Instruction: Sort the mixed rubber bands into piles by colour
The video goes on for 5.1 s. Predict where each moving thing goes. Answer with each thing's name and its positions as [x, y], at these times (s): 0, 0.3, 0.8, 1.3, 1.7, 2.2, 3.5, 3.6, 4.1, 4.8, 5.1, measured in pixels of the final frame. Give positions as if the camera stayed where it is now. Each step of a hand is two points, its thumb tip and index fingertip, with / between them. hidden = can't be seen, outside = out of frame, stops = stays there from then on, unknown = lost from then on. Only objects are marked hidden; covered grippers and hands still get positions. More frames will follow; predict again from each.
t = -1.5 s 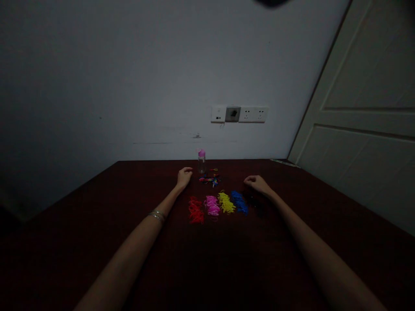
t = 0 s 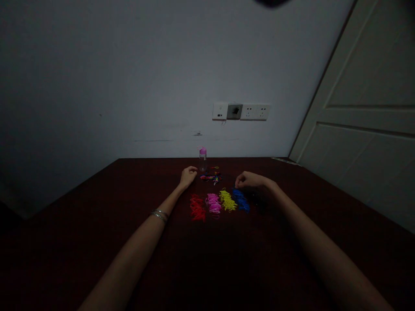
black rubber band: [236, 187] [238, 182] [244, 193] [250, 192] [249, 187] hidden hidden hidden hidden hidden hidden
black rubber band: hidden hidden hidden hidden hidden hidden [217, 181] [217, 181] [232, 180] [245, 181] hidden
left hand: [196, 173]/[198, 171] [209, 179]/[208, 179] [217, 185]/[216, 185] [215, 183]/[214, 183] [213, 184]/[214, 184] [211, 184]/[212, 185] [200, 176]/[201, 179] stops
right hand: [240, 187]/[237, 189] [240, 182]/[239, 184] [246, 193]/[244, 193] [252, 192]/[251, 194] [249, 185]/[249, 187] [250, 182]/[249, 183] [219, 184]/[219, 184] [219, 184]/[219, 184] [235, 180]/[233, 181] [246, 180]/[247, 183] [245, 180]/[245, 183]

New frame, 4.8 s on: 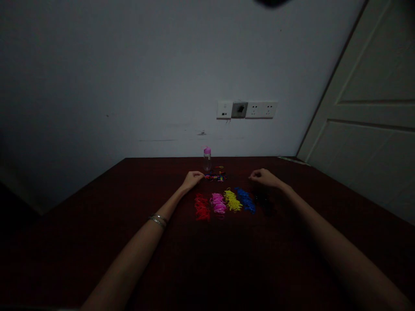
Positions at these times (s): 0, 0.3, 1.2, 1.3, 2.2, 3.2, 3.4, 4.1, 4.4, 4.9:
black rubber band: hidden hidden [208, 179] [209, 179] [257, 187] hidden hidden hidden hidden hidden
left hand: [204, 176]/[205, 178] [205, 178]/[205, 178] [207, 180]/[208, 181] [209, 179]/[209, 180] [255, 188]/[257, 187] [198, 170]/[200, 171] stops
right hand: [251, 180]/[252, 182] [250, 180]/[251, 183] [250, 179]/[251, 183] [250, 179]/[251, 183] [257, 171]/[258, 179] [249, 174]/[248, 177] [239, 177]/[236, 177] [223, 181]/[221, 180] [223, 181]/[221, 179] [226, 180]/[222, 177]

